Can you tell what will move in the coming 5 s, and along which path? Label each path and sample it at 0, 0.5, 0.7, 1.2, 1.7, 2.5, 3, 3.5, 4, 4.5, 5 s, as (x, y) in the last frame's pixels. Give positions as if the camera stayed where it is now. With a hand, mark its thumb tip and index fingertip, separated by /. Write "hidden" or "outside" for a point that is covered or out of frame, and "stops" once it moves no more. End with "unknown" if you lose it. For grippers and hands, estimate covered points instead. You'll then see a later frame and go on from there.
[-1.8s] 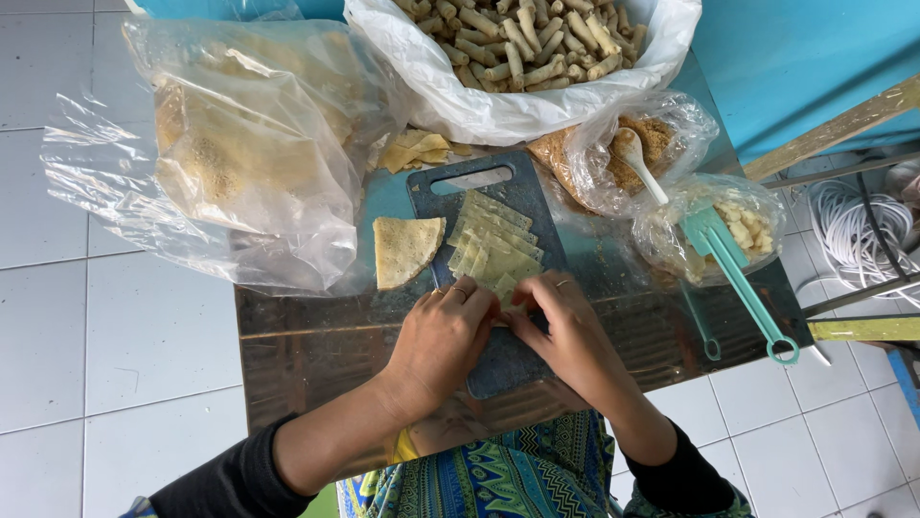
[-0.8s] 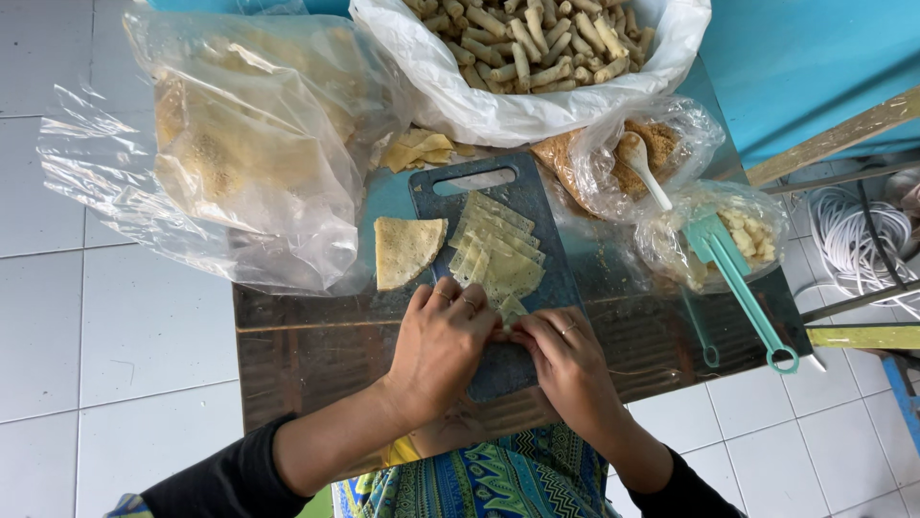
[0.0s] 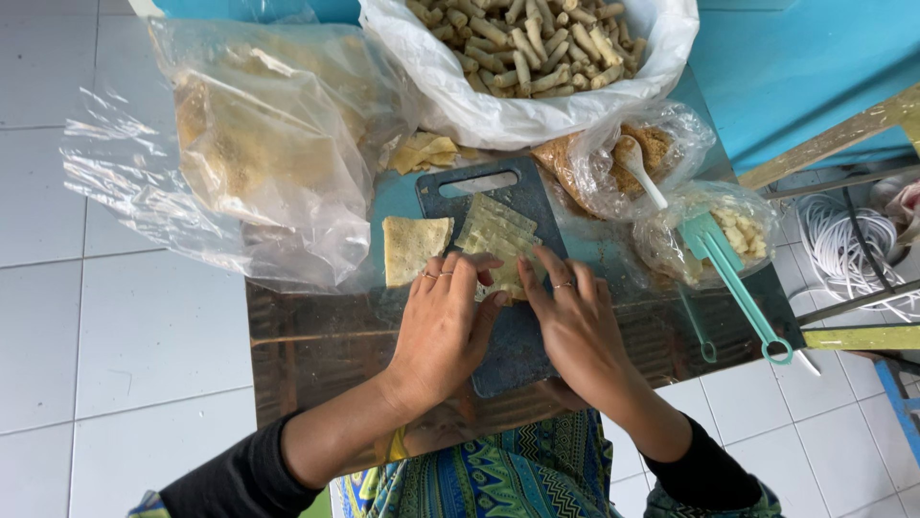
small white plastic spoon: (638, 168) (636, 162) (635, 160) (634, 155) (642, 150) (631, 259) (558, 302) (551, 309) (555, 306) (650, 185) (629, 186)
thin spring roll wrapper: (510, 292) (636, 126) hidden hidden hidden hidden hidden hidden hidden hidden hidden
thin spring roll wrapper: (509, 272) (509, 272) (514, 271) (524, 300) stops
left hand: (497, 300)/(493, 263) (521, 339)/(517, 287) (529, 350)/(518, 305) (506, 312)/(484, 291) (502, 310)/(480, 301) (510, 324)/(493, 294) (505, 321)/(493, 285) (500, 323)/(493, 285) (498, 323)/(494, 283) (501, 325)/(497, 282) (502, 317)/(502, 277)
right hand: (555, 312)/(525, 263) (646, 147)/(660, 139) (630, 112)/(643, 102) (640, 184)/(650, 161) (660, 157)/(654, 147) (669, 276)/(664, 258) (597, 317)/(592, 301) (590, 328)/(587, 318) (599, 318)/(594, 307) (685, 205)/(690, 191) (546, 312)/(564, 303)

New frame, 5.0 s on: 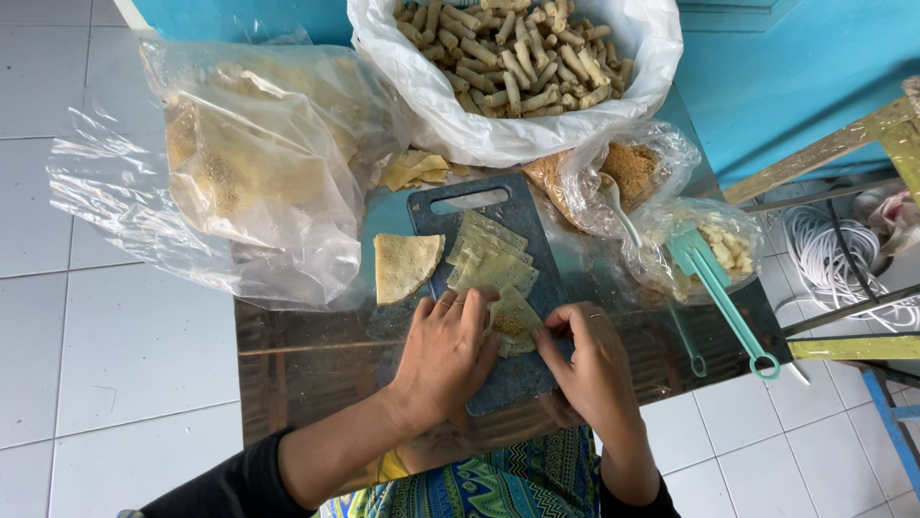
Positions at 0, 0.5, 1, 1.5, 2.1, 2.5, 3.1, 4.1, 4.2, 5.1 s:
thin spring roll wrapper: (513, 322) (512, 320) (512, 315) (509, 314) (510, 323) (508, 325) (510, 333) (510, 302) (529, 291) hidden
left hand: (492, 339)/(492, 298) (489, 356)/(497, 333) (502, 320)/(497, 312) (500, 333)/(498, 319) (499, 331)/(491, 323) (500, 336)/(491, 330) (496, 349)/(491, 343) (487, 325)/(489, 300) (488, 328)/(490, 304) (498, 313)/(485, 310)
right hand: (537, 332)/(554, 323) (534, 335)/(530, 321) (528, 325)/(528, 313) (526, 336)/(526, 319) (520, 335)/(533, 318) (525, 338)/(521, 323) (527, 351)/(525, 335) (540, 317)/(519, 291) (551, 304)/(540, 275) (612, 214)/(625, 206)

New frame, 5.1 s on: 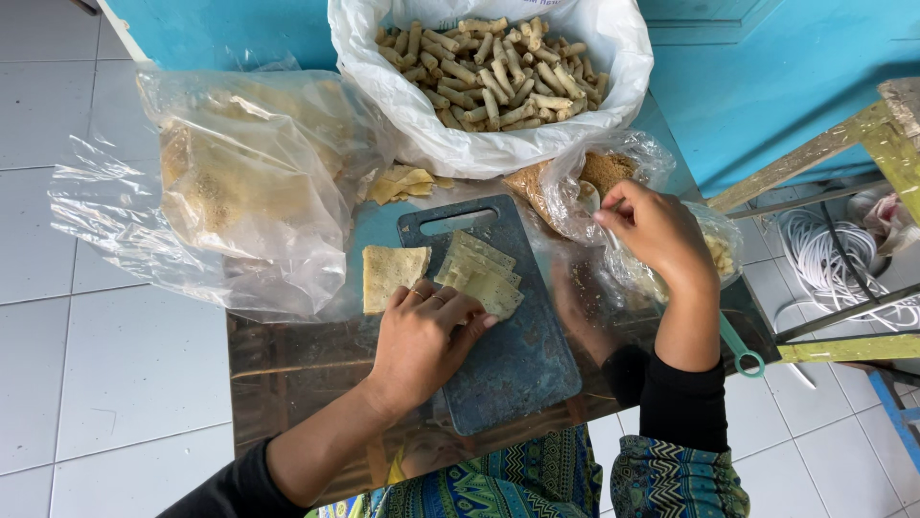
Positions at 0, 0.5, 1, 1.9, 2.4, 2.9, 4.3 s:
small white plastic spoon: (592, 203) (596, 201) (610, 190) (513, 274) (506, 279) (513, 273) (618, 202)
left hand: (484, 317)/(470, 314) (456, 310)/(437, 294) (460, 311)/(447, 297) (462, 305)/(452, 280) (465, 309)/(458, 277) (463, 309)/(458, 277) (464, 326)/(469, 305)
right hand: (595, 219)/(608, 211) (609, 211)/(611, 201) (631, 195)/(629, 188) (537, 273)/(532, 263) (536, 282)/(531, 269) (550, 274)/(541, 264) (520, 295)/(531, 283)

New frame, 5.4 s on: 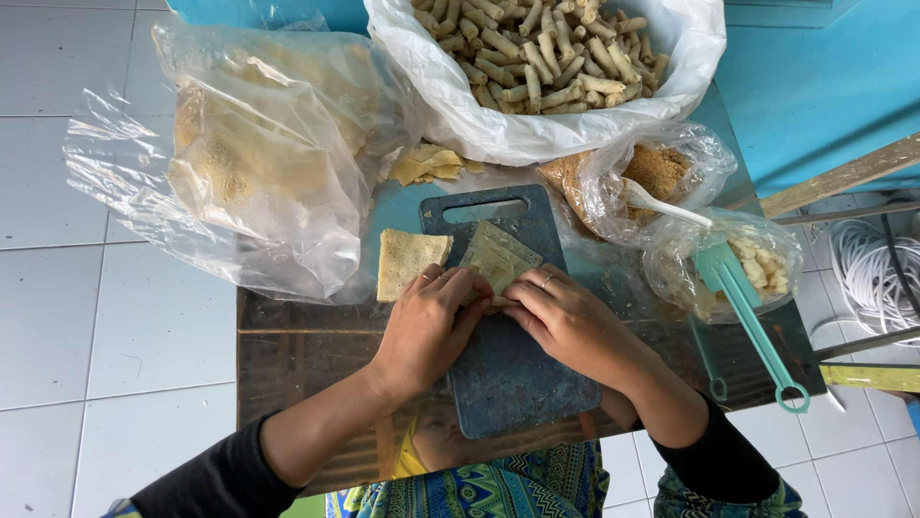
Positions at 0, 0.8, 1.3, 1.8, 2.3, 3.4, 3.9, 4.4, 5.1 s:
thin spring roll wrapper: (499, 292) (495, 292) (496, 276) (496, 281) (492, 266) (487, 237) (496, 232) (663, 86) (556, 50)
thin spring roll wrapper: hidden hidden hidden hidden hidden hidden (506, 273) (506, 273) (488, 269)
left hand: (485, 304)/(481, 292) (482, 307)/(485, 295) (487, 293)/(480, 288) (474, 294)/(476, 290) (484, 278)/(468, 271) (476, 289)/(467, 232) (476, 290)/(470, 249) (479, 306)/(492, 288) (453, 279)/(464, 252)
right hand: (508, 322)/(507, 297) (516, 297)/(509, 287) (507, 288)/(509, 278) (512, 298)/(510, 283) (500, 278)/(514, 259) (528, 251)/(501, 206) (513, 245)/(505, 211) (659, 114)/(666, 101) (505, 305)/(504, 292)

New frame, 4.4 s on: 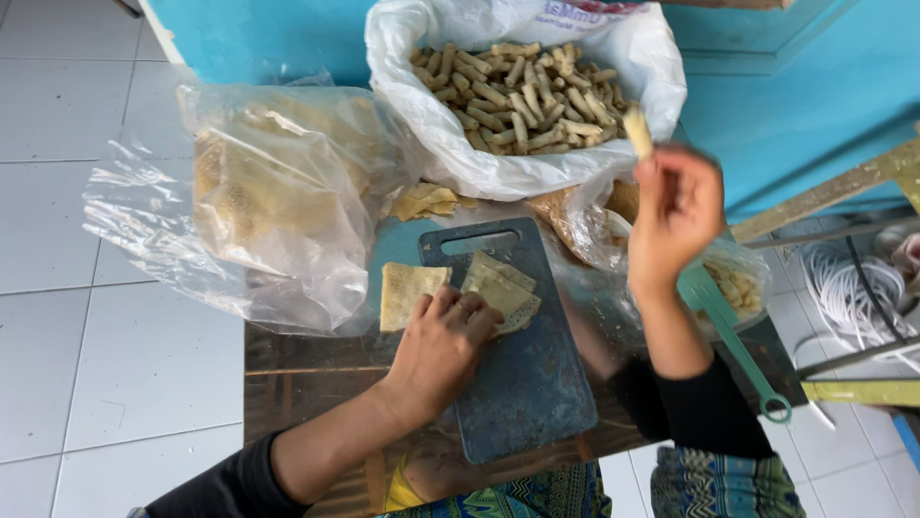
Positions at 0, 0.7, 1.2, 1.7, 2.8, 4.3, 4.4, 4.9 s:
small white plastic spoon: (621, 227) (621, 227) (621, 227) (621, 227) (621, 227) (624, 245) (631, 238) (644, 222)
thin spring roll wrapper: (638, 134) (539, 105) stops
thin spring roll wrapper: (507, 304) (487, 301) (525, 307) (534, 342) stops
left hand: (480, 337)/(492, 318) (455, 312)/(466, 286) (455, 310)/(466, 285) (502, 338)/(488, 322) (502, 333)/(488, 324) (508, 361)/(505, 328) stops
right hand: (637, 159)/(642, 148) (505, 334)/(503, 323) (553, 327)/(539, 313) (556, 326)/(524, 318) (579, 337)/(551, 325) (633, 249)/(630, 237) (643, 245)/(639, 232) (663, 231)/(661, 219)

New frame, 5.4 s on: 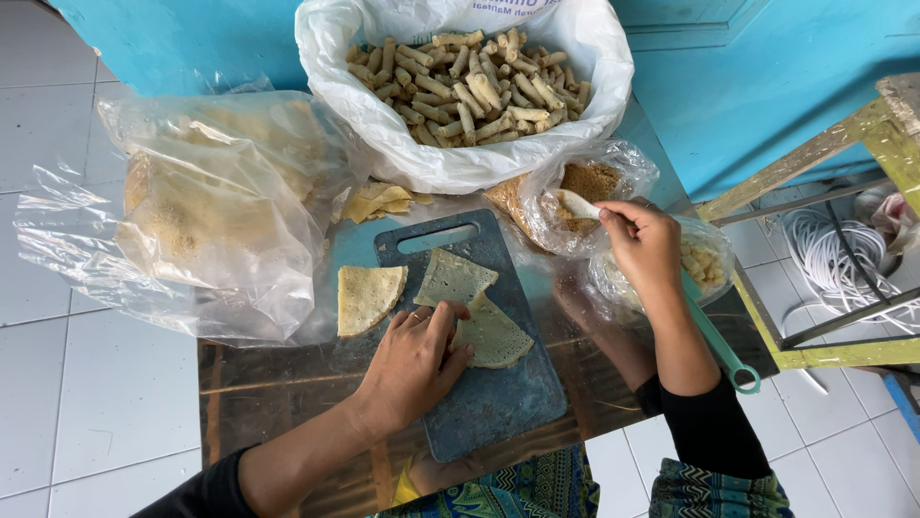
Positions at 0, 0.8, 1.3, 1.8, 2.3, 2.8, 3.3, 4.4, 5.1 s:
small white plastic spoon: (589, 209) (508, 327) (506, 331) (509, 331) (612, 199) (574, 226) stops
left hand: (469, 350)/(464, 317) (463, 359)/(457, 313) (460, 360)/(456, 316) (459, 359)/(457, 319) (453, 361)/(454, 323) (465, 370)/(464, 329) (451, 376)/(470, 359) (469, 342)/(460, 338) (461, 351)/(464, 337)
right hand: (603, 213)/(599, 202) (541, 336)/(531, 317) (538, 340)/(530, 322) (541, 341)/(533, 321) (634, 213)/(630, 197) (519, 354)/(535, 337) (502, 357)/(509, 338) (494, 354)/(488, 338) (490, 347)/(488, 331)

